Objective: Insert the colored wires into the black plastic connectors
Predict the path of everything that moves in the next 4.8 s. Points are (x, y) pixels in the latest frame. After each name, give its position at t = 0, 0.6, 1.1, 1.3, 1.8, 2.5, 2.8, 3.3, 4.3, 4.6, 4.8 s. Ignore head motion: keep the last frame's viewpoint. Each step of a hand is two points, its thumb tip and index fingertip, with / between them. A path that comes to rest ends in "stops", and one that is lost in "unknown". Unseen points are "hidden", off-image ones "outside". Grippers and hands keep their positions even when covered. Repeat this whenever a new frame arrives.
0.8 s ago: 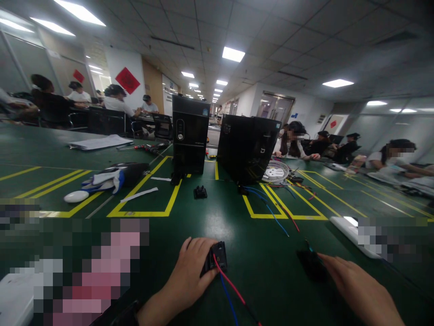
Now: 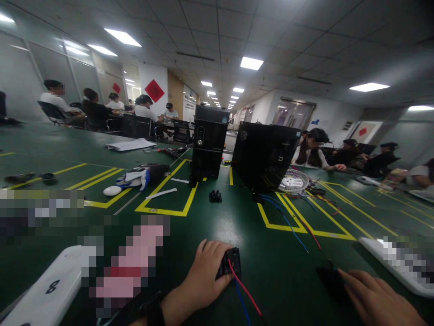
green wire: (351, 282) (373, 297) stops
red wire: (245, 289) (241, 281) (231, 273) (232, 272) (234, 269) (238, 267) (230, 272) (233, 268) (236, 270) (239, 266) (232, 271)

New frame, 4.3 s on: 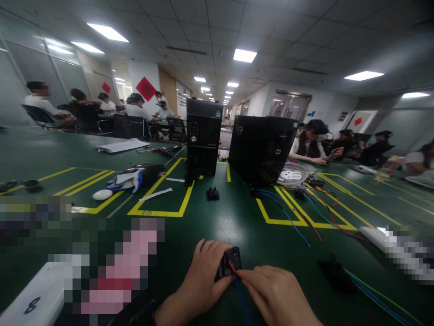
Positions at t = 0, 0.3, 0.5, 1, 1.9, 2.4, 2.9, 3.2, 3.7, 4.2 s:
right hand: (249, 282)/(235, 279) (251, 275)/(237, 270) (245, 284)/(231, 279) (247, 280)/(233, 273) (247, 279)/(236, 278) (241, 287)/(230, 286) (245, 280)/(234, 275) (242, 291)/(236, 299) (251, 272)/(243, 276) (249, 277)/(238, 277)

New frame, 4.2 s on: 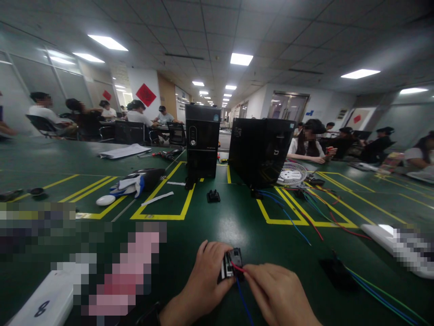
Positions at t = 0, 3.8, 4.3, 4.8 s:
red wire: (241, 269) (351, 270) (381, 299) (381, 299)
blue wire: (244, 301) (244, 301) (244, 301) (240, 280)
right hand: (250, 276)/(240, 277) (358, 279)/(348, 270) (292, 280)/(280, 258) (246, 291)/(238, 276)

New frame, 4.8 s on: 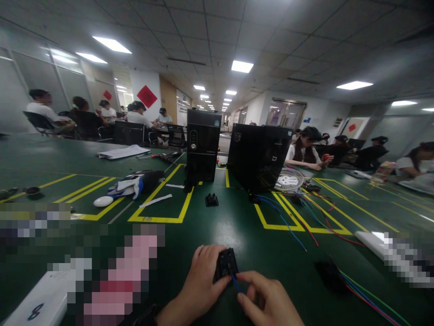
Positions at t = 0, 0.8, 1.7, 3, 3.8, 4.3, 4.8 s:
blue wire: (237, 285) (239, 282) (240, 282) (239, 287) (306, 275) (340, 270) hidden
right hand: (243, 296)/(234, 282) (246, 284)/(242, 296) (245, 281)/(242, 297) (247, 290)/(244, 301) unknown

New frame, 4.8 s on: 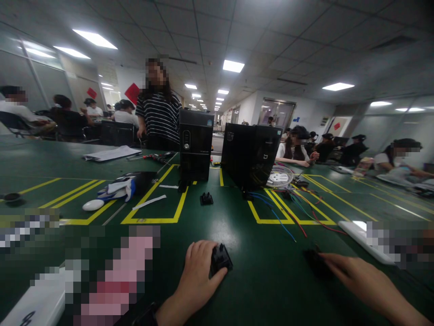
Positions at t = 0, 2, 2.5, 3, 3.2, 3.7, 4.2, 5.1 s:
black plastic connector: (221, 259) (220, 258) (221, 257) (222, 267) (244, 276) hidden hidden (314, 263)
black plastic connector: (317, 263) (277, 190) (226, 194) stops
black connector with blue wires: (247, 196) (247, 196) (247, 196) (247, 196) (247, 196) (247, 196) (267, 191) (230, 270)
green wire: hidden (295, 215) (260, 204) (238, 197) stops
red wire: hidden (304, 228) (275, 228) (255, 227) stops
blue wire: hidden (305, 270) (239, 238) (240, 227) stops
left hand: (221, 268)/(220, 248) (222, 269)/(214, 236) (226, 268)/(213, 235) (201, 243)/(199, 229) (201, 243)/(200, 229) (204, 243)/(204, 230) (207, 243)/(212, 239) (227, 285)/(231, 258)
right hand: (329, 263)/(319, 256) (279, 196)/(278, 186) (223, 194)/(225, 190) (224, 298)/(208, 262) (250, 294)/(231, 264) (299, 242)/(293, 227) (263, 188)/(264, 185) unknown

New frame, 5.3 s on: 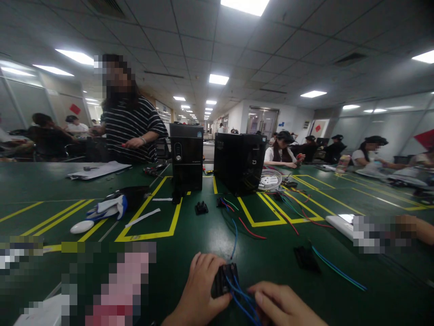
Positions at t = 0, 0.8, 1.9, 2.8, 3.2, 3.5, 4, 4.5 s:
black plastic connector: (221, 202) (221, 202) (221, 202) (221, 202) (221, 202) (225, 199) (259, 199) (264, 197)
green wire: (232, 205) (232, 205) (232, 205) (232, 205) (232, 205) (234, 200) (270, 203) (276, 204)
red wire: (250, 232) (250, 232) (250, 232) (250, 232) (242, 217) (243, 213) (282, 218) (282, 229)
blue wire: (236, 235) (236, 235) (236, 235) (235, 227) (238, 217) (239, 212) (273, 215) (276, 222)
left hand: (225, 292)/(230, 271) (223, 285)/(227, 262) (224, 285)/(228, 265) stops
right hand: (250, 286)/(249, 303) (239, 303)/(229, 271) (239, 276)/(238, 288) (239, 255)/(229, 248) (237, 240)/(232, 233) (245, 240)/(242, 233) (267, 234)/(267, 231) (252, 244)/(247, 242)

